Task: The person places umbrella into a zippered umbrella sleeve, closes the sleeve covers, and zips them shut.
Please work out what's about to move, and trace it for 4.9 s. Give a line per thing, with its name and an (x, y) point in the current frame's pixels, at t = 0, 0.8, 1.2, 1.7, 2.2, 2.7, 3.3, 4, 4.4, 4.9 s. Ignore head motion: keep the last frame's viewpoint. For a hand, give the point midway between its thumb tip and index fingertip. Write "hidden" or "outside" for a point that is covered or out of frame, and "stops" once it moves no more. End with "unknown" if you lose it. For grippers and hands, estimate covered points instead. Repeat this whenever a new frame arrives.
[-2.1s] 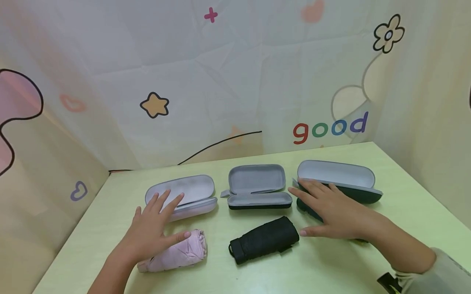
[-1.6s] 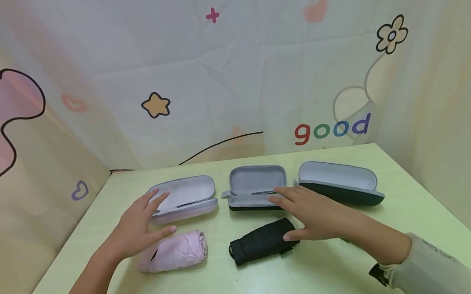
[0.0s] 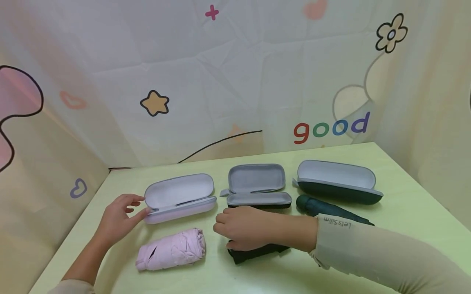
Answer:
pink folded umbrella: (171, 250) (171, 250) (171, 250) (171, 253) (177, 245) (182, 238) (189, 225) (191, 209) (190, 206) (187, 210)
left hand: (156, 200) (157, 187) (161, 188) (159, 190) (160, 189) (160, 188) (160, 189) (162, 188) (159, 186) (158, 185)
right hand: (229, 232) (196, 240) (187, 244) (190, 242) (193, 235) (195, 226) (205, 213) (206, 195) (208, 192) (203, 198)

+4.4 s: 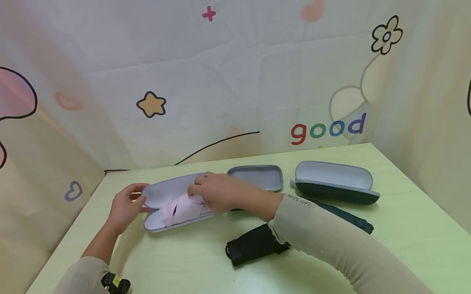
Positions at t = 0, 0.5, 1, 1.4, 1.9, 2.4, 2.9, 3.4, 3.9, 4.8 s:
pink folded umbrella: (188, 208) (184, 212) (183, 220) (183, 222) (182, 223) (182, 223) hidden hidden hidden hidden
pink zippered umbrella case: (180, 203) (178, 206) (180, 210) (180, 212) (180, 213) (178, 219) (178, 223) (175, 225) (179, 224) (193, 212)
left hand: (156, 188) (155, 187) (158, 188) (160, 189) (159, 192) (160, 201) (160, 211) (161, 213) (164, 207) (177, 188)
right hand: (205, 194) (201, 200) (198, 209) (197, 213) (208, 193) (206, 206) (207, 216) (206, 223) (209, 215) (211, 196)

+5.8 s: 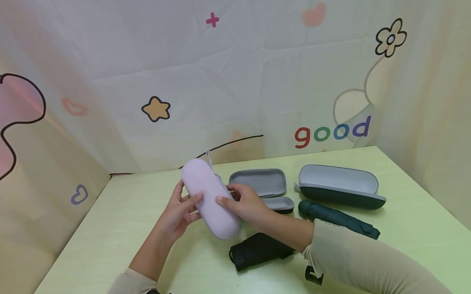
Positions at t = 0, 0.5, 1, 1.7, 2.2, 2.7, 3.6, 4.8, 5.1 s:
pink zippered umbrella case: (211, 198) (209, 198) (215, 202) (220, 205) (211, 201) (205, 197) (199, 192) (212, 191) (212, 191)
left hand: (201, 182) (202, 184) (208, 187) (211, 188) (203, 186) (198, 184) (193, 183) stops
right hand: (224, 191) (224, 188) (231, 182) (235, 187) (235, 192) (238, 197) (241, 203) (258, 190) (259, 192)

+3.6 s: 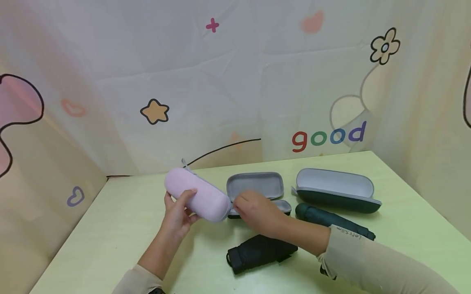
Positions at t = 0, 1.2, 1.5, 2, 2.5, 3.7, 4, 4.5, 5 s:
pink zippered umbrella case: (197, 194) (210, 193) (210, 193) (217, 189) (224, 188) (233, 213) (233, 220) (227, 214) (219, 205)
left hand: (191, 185) (187, 184) (188, 185) (195, 184) (195, 184) (220, 194) (218, 189) (212, 186) (203, 183)
right hand: (239, 205) (256, 192) (257, 195) (250, 195) (255, 192) (251, 185) (244, 187) (242, 192) (243, 195)

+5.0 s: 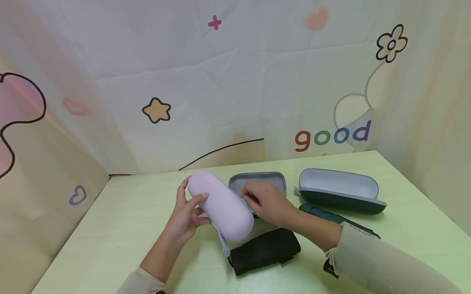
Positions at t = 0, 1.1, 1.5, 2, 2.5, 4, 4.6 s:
pink zippered umbrella case: (221, 205) (207, 194) (213, 193) (217, 193) (215, 193) (204, 201) (182, 207)
left hand: (204, 183) (189, 184) (186, 184) (193, 185) (192, 188) (182, 193) (163, 196)
right hand: (246, 196) (251, 201) (259, 192) (264, 191) (262, 197) (273, 213) (285, 215)

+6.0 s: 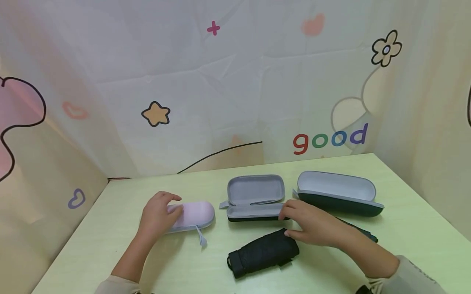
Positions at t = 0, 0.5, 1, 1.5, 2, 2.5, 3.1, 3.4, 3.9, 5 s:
black folded umbrella: (263, 252) (263, 252) (263, 252) (263, 253) (269, 255) (272, 243) (267, 224) (264, 226) (262, 226) hidden
black zippered umbrella case with gray lining: (258, 198) (258, 198) (258, 198) (258, 198) (261, 203) (260, 208) (260, 212) (261, 213) (259, 213) (261, 223)
left hand: (187, 199) (218, 199) (236, 188) (241, 179) (241, 183) (240, 185) (241, 189) (242, 189) (240, 189) (249, 223)
right hand: (283, 224) (276, 234) (267, 245) (263, 248) (270, 249) (275, 238) (269, 217) (266, 219) (265, 217) (282, 217)

